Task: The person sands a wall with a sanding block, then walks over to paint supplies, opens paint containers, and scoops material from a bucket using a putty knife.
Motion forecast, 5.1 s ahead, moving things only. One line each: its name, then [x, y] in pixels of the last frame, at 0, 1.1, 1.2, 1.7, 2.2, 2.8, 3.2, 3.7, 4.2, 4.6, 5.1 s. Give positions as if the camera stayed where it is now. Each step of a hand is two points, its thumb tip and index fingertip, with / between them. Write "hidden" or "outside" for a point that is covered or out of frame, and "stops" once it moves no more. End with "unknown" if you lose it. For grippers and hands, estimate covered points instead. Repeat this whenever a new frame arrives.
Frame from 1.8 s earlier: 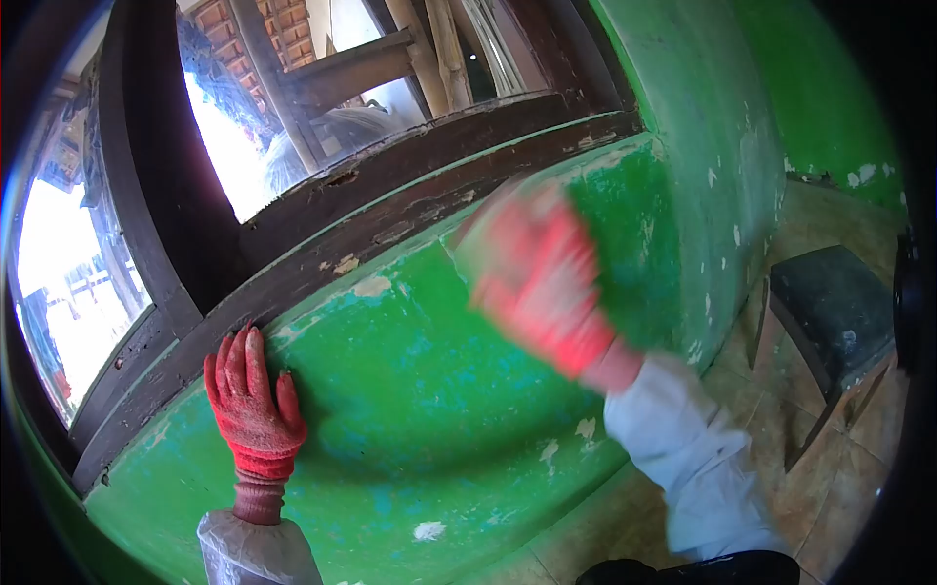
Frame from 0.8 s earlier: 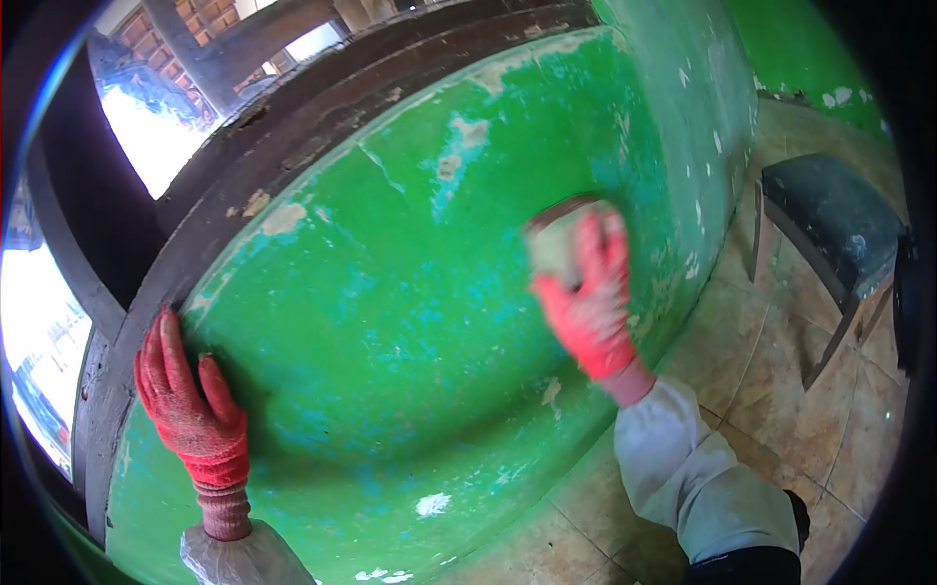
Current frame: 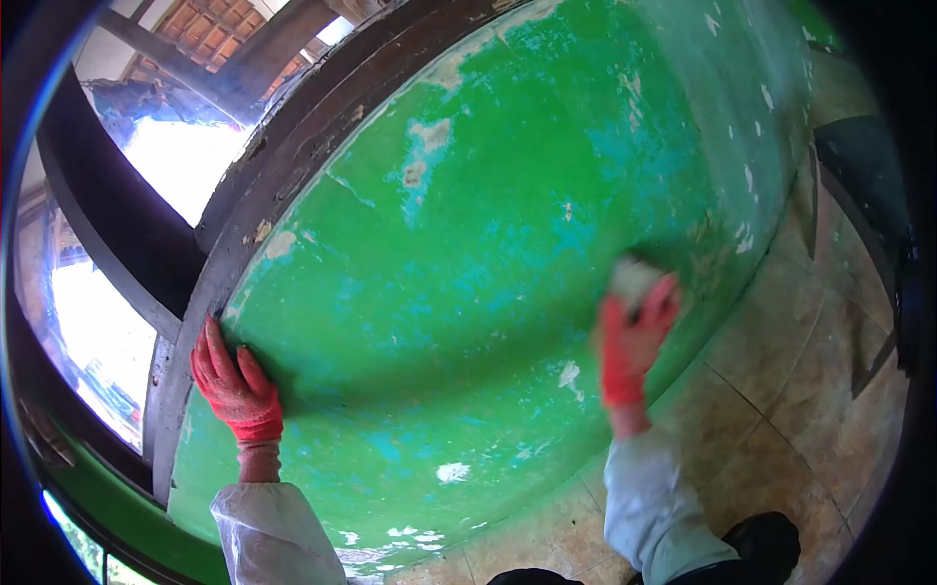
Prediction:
rectangular sanding block: [631, 297] [672, 295] [646, 315] [677, 303] [580, 368] [597, 362] [549, 439] [412, 395] [232, 348] [328, 439] [461, 471]
left hand: [240, 349]/[210, 320] [239, 348]/[211, 320] [239, 349]/[211, 321] [398, 472]/[377, 450] [540, 527]/[542, 520] [551, 519]/[559, 508] unknown
right hand: [615, 304]/[646, 287] [655, 295]/[693, 284] [623, 325]/[666, 304] [657, 299]/[698, 287] [549, 400]/[586, 363] [570, 389]/[611, 352] [538, 452]/[559, 423] [447, 426]/[412, 405] [287, 382]/[227, 366] [366, 448]/[321, 457] [470, 472]/[438, 483]

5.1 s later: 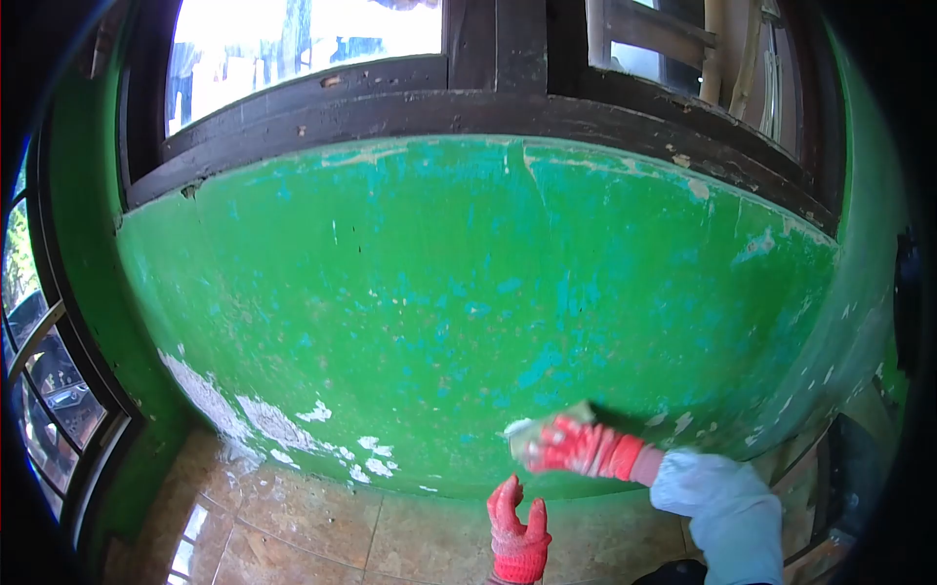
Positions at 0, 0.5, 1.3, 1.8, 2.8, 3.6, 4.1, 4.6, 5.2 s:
rectangular sanding block: [550, 436] [555, 421] [551, 440] [539, 449] [531, 482] [541, 426] [544, 475] [579, 490] [627, 438]
left hand: [537, 502]/[512, 478] [538, 509]/[522, 482] [536, 512]/[528, 486] [525, 516]/[515, 492] [504, 512]/[497, 490] [481, 515]/[475, 495] [501, 515]/[493, 495] [523, 516]/[521, 495] [637, 461]/[634, 433]
right hand: [551, 442]/[524, 432] [560, 428]/[563, 403] [543, 454]/[531, 443] [526, 462]/[509, 453] [524, 501]/[513, 485] [528, 447]/[531, 431] [533, 488]/[529, 476] [564, 501]/[566, 491] [621, 449]/[647, 435]

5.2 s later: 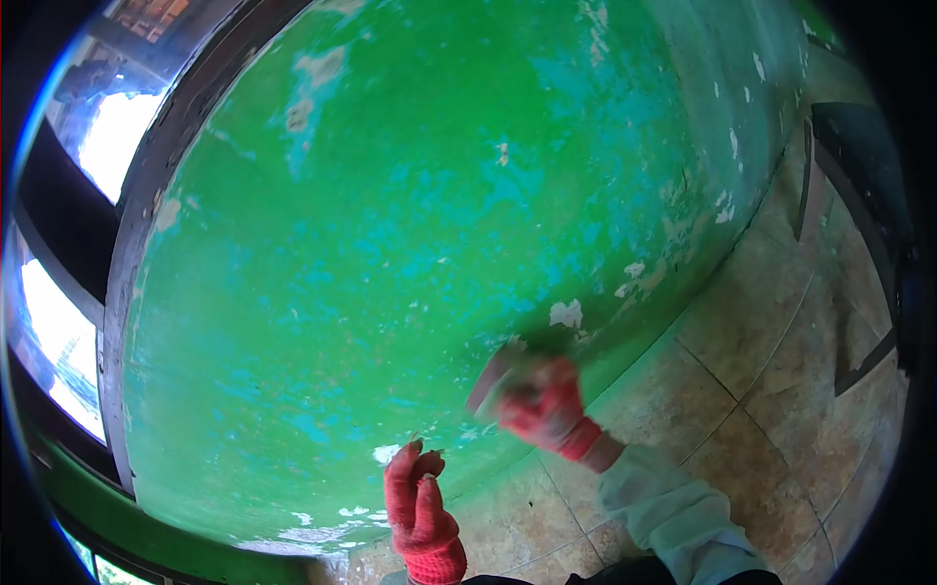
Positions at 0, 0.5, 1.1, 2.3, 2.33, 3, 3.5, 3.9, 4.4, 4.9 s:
rectangular sanding block: [507, 383] [539, 397] [549, 385] [571, 336] [578, 329] [578, 336] [526, 374] [658, 257] [598, 301] [562, 320]
left hand: [423, 486]/[406, 451] [493, 472]/[486, 440] [512, 452]/[503, 424] [565, 452]/[572, 450] [572, 453]/[577, 451] [534, 430]/[530, 402] [444, 448]/[436, 418] [369, 497]/[367, 468] [373, 522]/[375, 499] [363, 547]/[368, 524]
right hand: [517, 393]/[526, 366] [534, 389]/[544, 371] [560, 381]/[573, 378] [576, 362]/[584, 338] [573, 353]/[580, 327] [587, 341]/[591, 323] [555, 368]/[557, 357] [624, 279]/[650, 253] [552, 334]/[594, 296] [544, 342]/[571, 311]

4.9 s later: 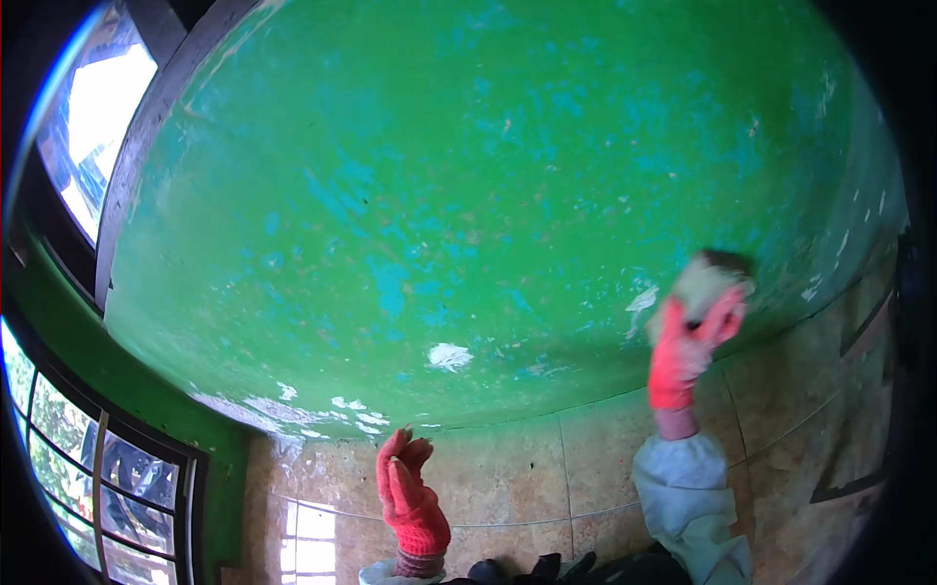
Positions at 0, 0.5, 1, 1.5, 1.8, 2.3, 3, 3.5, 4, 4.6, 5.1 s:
rectangular sanding block: [700, 297] [653, 325] [599, 334] [505, 372] [592, 306] [590, 293] [469, 388] [657, 323] [594, 304] [662, 308] [695, 316]
left hand: [388, 464]/[397, 434] [378, 468]/[389, 438] [371, 471]/[386, 441] [362, 479]/[382, 447] [355, 482]/[373, 449] [345, 493]/[363, 458] [348, 496]/[369, 454] [355, 480]/[380, 447] [339, 493]/[360, 458] [356, 495]/[375, 457] [354, 488]/[373, 454]
right hand: [670, 310]/[716, 293] [623, 339]/[665, 318] [580, 354]/[620, 329] [507, 386]/[525, 354] [542, 338]/[582, 307] [532, 334]/[569, 299] [462, 413]/[437, 402] [614, 329]/[668, 316] [540, 338]/[575, 309] [609, 322]/[666, 305] [657, 327]/[708, 314]

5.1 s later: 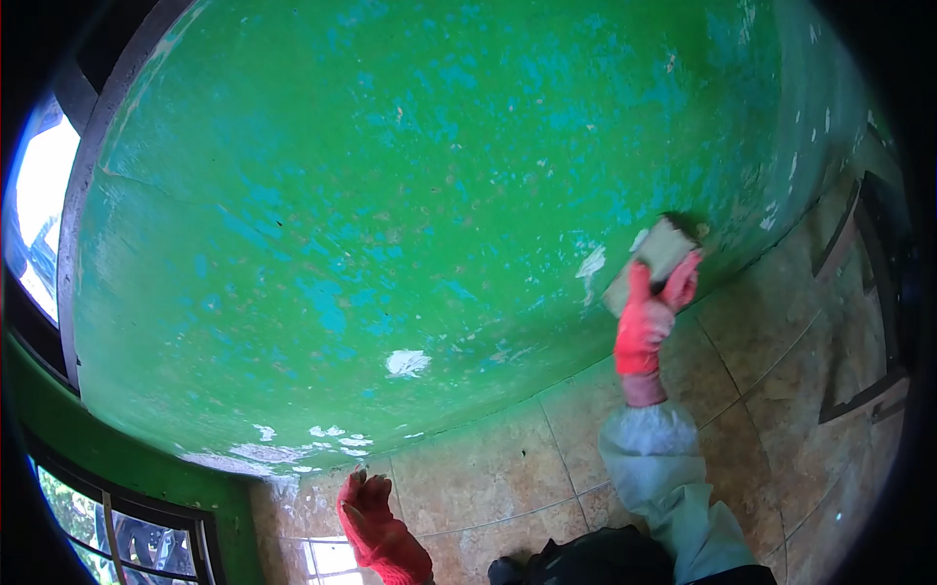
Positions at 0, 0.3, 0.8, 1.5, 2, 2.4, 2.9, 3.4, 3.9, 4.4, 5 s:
rectangular sanding block: [650, 268] [489, 394] [642, 298] [617, 321] [717, 270] [675, 288] [669, 273] [664, 263] [749, 214] [747, 240] [723, 231]
left hand: [341, 515]/[353, 476] [353, 514]/[367, 472] [364, 504]/[375, 466] [391, 463]/[415, 409] [507, 410]/[510, 379] [542, 376]/[536, 357] [565, 375]/[568, 350] [546, 369]/[547, 347] [536, 387]/[541, 355] [507, 405]/[524, 367] [494, 426]/[515, 372]
right hand: [612, 287]/[662, 262] [487, 408]/[491, 389] [611, 321]/[648, 306] [609, 333]/[629, 323] [700, 273]/[730, 273] [675, 292]/[685, 292] [658, 296]/[692, 265] [652, 287]/[683, 266] [739, 215]/[770, 214] [735, 235]/[758, 232] [695, 245]/[740, 224]

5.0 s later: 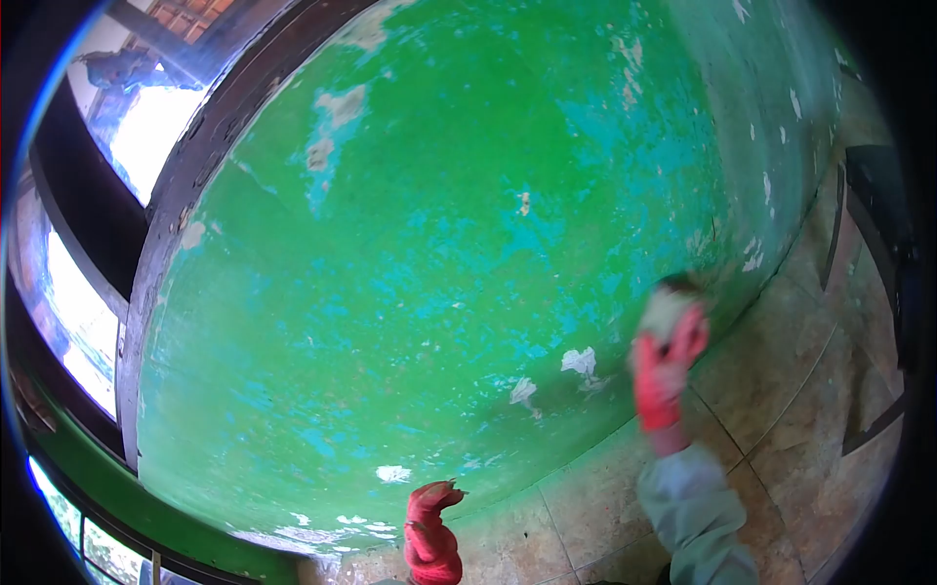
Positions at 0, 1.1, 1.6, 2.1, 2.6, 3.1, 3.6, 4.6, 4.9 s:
rectangular sanding block: [666, 320] [410, 476] [377, 491] [381, 489] [605, 338] [723, 303] [713, 303] [547, 398] [725, 310]
left hand: [408, 528]/[447, 488] [431, 563]/[427, 544] [370, 575]/[354, 565] [383, 564]/[372, 559] [441, 514]/[438, 499] [480, 493]/[484, 475] [530, 473]/[538, 456] [544, 487]/[555, 455] [514, 498]/[528, 469]
right hand: [639, 342]/[682, 310] [418, 488]/[398, 478] [379, 494]/[365, 484] [400, 483]/[359, 480] [560, 369]/[605, 336] [701, 310]/[719, 299] [693, 314]/[722, 293] [558, 410]/[568, 385] [720, 296]/[741, 292]

